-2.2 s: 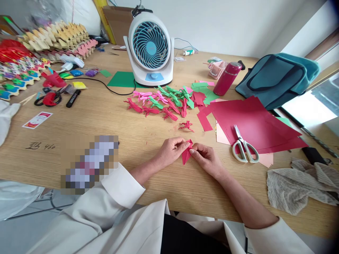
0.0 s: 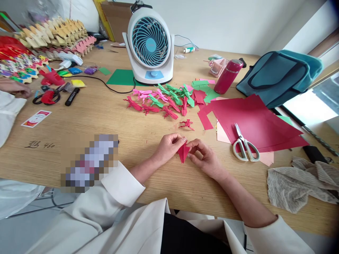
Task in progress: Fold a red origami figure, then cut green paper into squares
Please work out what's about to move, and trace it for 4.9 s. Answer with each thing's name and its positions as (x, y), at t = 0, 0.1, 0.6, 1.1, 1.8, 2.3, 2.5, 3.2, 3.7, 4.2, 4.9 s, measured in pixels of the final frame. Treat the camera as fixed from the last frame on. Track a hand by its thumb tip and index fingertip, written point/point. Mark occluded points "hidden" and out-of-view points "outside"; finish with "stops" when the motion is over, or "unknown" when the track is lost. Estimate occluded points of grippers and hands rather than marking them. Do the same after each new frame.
red folded origami paper: (183, 152) (183, 152) (184, 157) (185, 160) (183, 161) (184, 160) (184, 160) (185, 159) stops
left hand: (188, 139)/(183, 146) (188, 140)/(184, 147) (188, 143)/(184, 150) (182, 152)/(187, 152) (184, 159)/(185, 159) (183, 162)/(183, 162) (184, 163)/(183, 163) (180, 161)/(184, 162) (180, 163)/(189, 159) stops
right hand: (188, 155)/(187, 149) (189, 154)/(187, 149) (189, 156)/(184, 154) (189, 156)/(186, 157) (188, 162)/(186, 162) (190, 160)/(187, 161) (191, 157)/(190, 160) (189, 153)/(192, 158) (190, 152)/(190, 152) (195, 161)/(186, 160) (195, 160)/(186, 157)

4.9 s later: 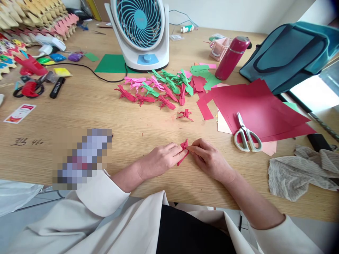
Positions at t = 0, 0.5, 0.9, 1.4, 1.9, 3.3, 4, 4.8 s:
left hand: (178, 157)/(187, 152) (178, 157)/(188, 151) (178, 156)/(188, 151) (177, 157)/(186, 151) (178, 160)/(189, 152) (180, 160)/(189, 153) (183, 156)/(186, 157) (181, 150)/(183, 153)
right hand: (194, 153)/(185, 150) (194, 149)/(185, 144) (194, 148)/(185, 145) (195, 148)/(185, 145) (194, 148)/(184, 144) (192, 151)/(184, 145) (192, 153)/(187, 155) (192, 154)/(188, 157)

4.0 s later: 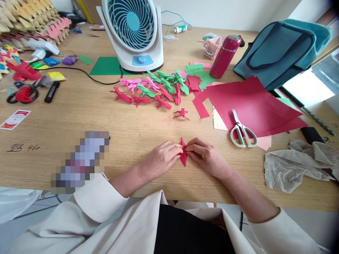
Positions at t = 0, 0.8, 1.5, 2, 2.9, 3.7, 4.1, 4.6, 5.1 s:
left hand: (180, 155)/(183, 156) (178, 149)/(180, 152) (176, 151)/(181, 151) (171, 158)/(183, 152) (171, 164)/(183, 152) (172, 164)/(184, 150) (172, 164)/(183, 150) (173, 166)/(182, 148) (179, 166)/(187, 144)

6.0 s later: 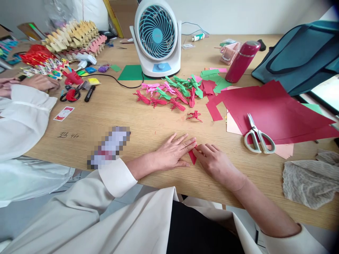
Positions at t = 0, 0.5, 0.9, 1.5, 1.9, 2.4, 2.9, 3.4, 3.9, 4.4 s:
red folded origami paper: (193, 153) (192, 150) (193, 150) (202, 147) (204, 144) (208, 142) (208, 141) (206, 144) stops
left hand: (190, 165)/(198, 145) (186, 157)/(193, 140) (191, 147)/(189, 145) (198, 145)/(200, 146) (205, 144)/(203, 130) (205, 146)/(204, 143) (202, 141)/(199, 144) (204, 143)/(200, 145) (202, 144)/(199, 146) (202, 142)/(198, 146)
right hand: (199, 157)/(194, 155) (200, 155)/(196, 156) (200, 154)/(193, 153) (204, 145)/(202, 139) (205, 143)/(205, 144) (211, 138)/(212, 142) (209, 140)/(211, 141) (206, 143)/(208, 145) (205, 143)/(206, 144) (204, 143)/(205, 144)

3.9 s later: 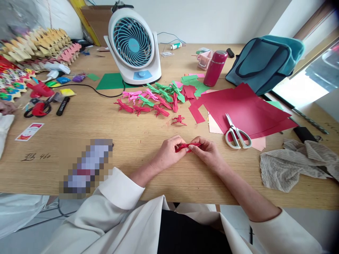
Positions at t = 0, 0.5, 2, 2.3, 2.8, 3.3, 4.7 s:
left hand: (188, 148)/(185, 151) (187, 146)/(184, 150) (185, 147)/(185, 143) (183, 144)/(183, 143) (185, 148)/(186, 148) (181, 150)/(183, 153) (184, 154)/(184, 156)
right hand: (189, 147)/(191, 147) (189, 147)/(191, 148) (191, 144)/(193, 142) (192, 148)/(190, 143) (188, 153)/(187, 152) (186, 154)/(187, 155) (187, 154)/(188, 157)

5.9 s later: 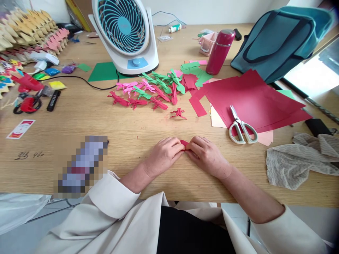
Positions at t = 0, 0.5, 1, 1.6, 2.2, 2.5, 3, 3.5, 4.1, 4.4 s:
right hand: (186, 150)/(189, 153) (187, 148)/(189, 152) (187, 149)/(188, 153) (193, 150)/(192, 151) (193, 149)/(194, 153) (190, 149)/(195, 152) (193, 149)/(195, 152) (206, 145)/(210, 148) (191, 149)/(195, 145) (193, 148)/(196, 146)

